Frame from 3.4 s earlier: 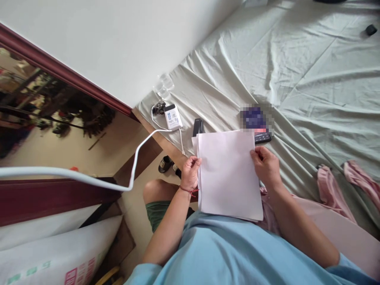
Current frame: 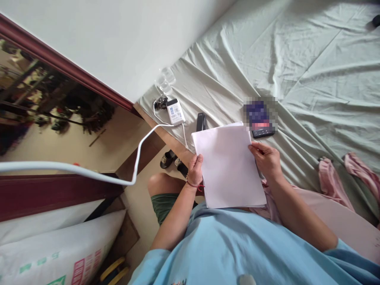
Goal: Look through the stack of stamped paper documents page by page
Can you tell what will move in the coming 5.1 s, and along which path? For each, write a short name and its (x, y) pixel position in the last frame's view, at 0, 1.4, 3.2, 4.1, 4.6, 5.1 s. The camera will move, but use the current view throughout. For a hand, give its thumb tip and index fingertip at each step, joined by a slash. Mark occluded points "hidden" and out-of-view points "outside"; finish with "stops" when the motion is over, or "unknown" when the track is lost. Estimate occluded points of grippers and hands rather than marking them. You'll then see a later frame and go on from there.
stack of stamped paper documents: (228, 165) (229, 167) (228, 166) (231, 170) (235, 174) (236, 175)
blank white paper sheet: (228, 167) (229, 167) (228, 166) (231, 170) (235, 174) (236, 175)
right hand: (249, 146)/(247, 144) (251, 144)/(248, 150) (250, 145)/(242, 147) (254, 142)/(250, 146) (263, 138)/(255, 141) (267, 136)/(263, 139)

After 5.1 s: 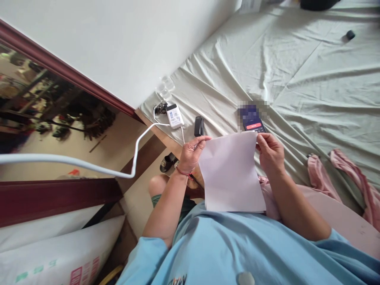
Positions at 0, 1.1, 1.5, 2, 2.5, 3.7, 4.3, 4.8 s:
left hand: (205, 141)/(211, 140) (208, 147)/(214, 144) (210, 148)/(216, 145) (209, 146)/(214, 144) (205, 142)/(208, 140) (197, 146)/(194, 150) (201, 140)/(198, 143) (199, 141)/(197, 141)

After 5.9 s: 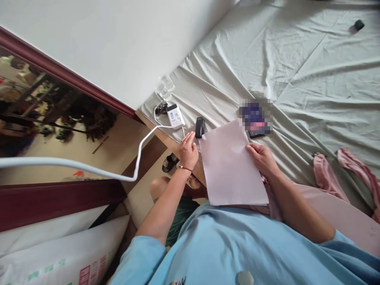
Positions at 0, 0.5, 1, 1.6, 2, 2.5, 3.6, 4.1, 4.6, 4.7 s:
stack of stamped paper documents: (232, 165) (229, 161) (227, 157) (225, 159) (225, 157) (226, 157) (228, 153) (226, 158) stops
blank white paper sheet: (232, 165) (229, 161) (228, 157) (232, 157) (235, 154) (237, 154) (244, 143) (236, 155) (230, 158) (232, 158)
left hand: (193, 144)/(196, 132) (191, 161)/(210, 162) (207, 171)/(209, 171) (204, 168)/(200, 164) (199, 166)/(198, 166) (196, 169)/(193, 166) (202, 162)/(196, 165) (200, 162)/(196, 164) (205, 163)/(202, 162) (204, 163)/(202, 162)
right hand: (244, 147)/(247, 154) (251, 143)/(249, 149) (247, 144)/(244, 147) (248, 147)/(248, 151) (253, 145)/(250, 145) (253, 145)/(249, 143) (259, 140)/(259, 137) (251, 147)/(247, 142) unknown

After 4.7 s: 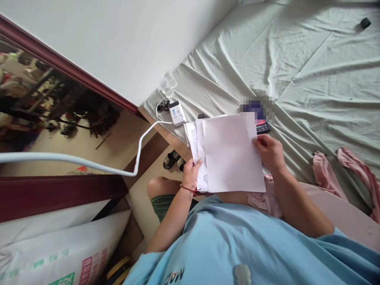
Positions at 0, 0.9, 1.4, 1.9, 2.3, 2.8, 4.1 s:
blank white paper sheet: (232, 154) (236, 160) (234, 162) (233, 162) (232, 162) (232, 161) (224, 159)
left hand: (204, 159)/(203, 158) (205, 162)/(201, 158) (205, 165)/(202, 158) (205, 164)/(204, 161) (209, 166)/(208, 163) (207, 167)/(207, 164) (200, 164)/(200, 166)

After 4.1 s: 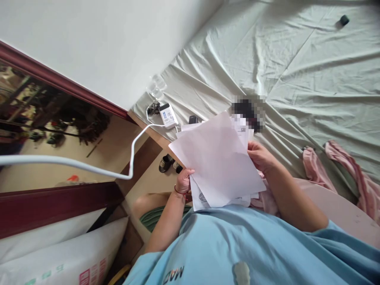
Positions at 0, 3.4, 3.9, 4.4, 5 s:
stack of stamped paper documents: (221, 162) (221, 153) (218, 153) (213, 153) (214, 154)
right hand: (238, 155)/(233, 149) (244, 145)/(246, 148) (241, 146)/(244, 150) (235, 153)/(239, 157) (236, 148)/(236, 147)

